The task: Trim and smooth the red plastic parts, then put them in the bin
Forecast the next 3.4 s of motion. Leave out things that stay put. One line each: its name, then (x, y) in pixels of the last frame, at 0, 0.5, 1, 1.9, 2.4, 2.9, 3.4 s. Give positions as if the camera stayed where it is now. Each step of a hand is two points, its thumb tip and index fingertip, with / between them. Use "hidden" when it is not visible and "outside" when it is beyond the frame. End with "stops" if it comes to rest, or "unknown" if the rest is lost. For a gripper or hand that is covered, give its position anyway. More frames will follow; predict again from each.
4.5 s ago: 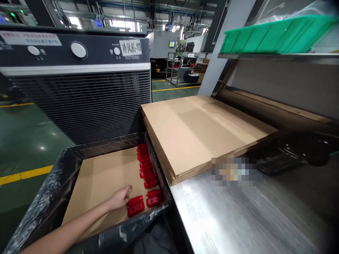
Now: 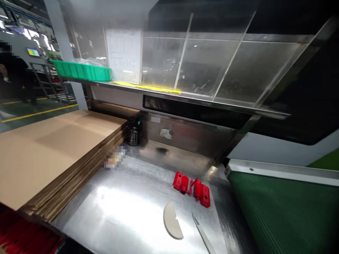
red plastic part: (181, 183) (181, 183) (164, 181) (122, 228) (111, 224) (82, 245) (42, 249)
red plastic part: (202, 193) (199, 186) (185, 196) outside (145, 247) (142, 248) (139, 250)
thin red plastic sprue: (191, 187) (191, 186) (177, 186) (141, 234) (133, 226) outside outside

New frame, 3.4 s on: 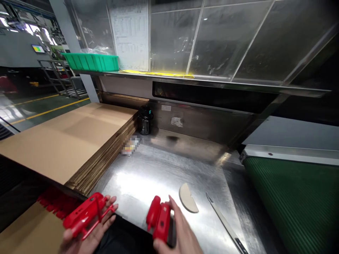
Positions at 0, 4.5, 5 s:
red plastic part: (85, 214) hidden (167, 252)
red plastic part: (159, 219) (164, 186) (164, 186)

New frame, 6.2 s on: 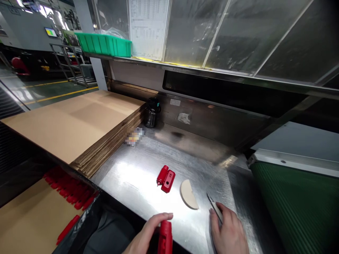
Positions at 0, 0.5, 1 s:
red plastic part: (165, 238) (169, 238) (173, 234)
left hand: outside/(168, 217) outside/(172, 217) outside/(176, 215)

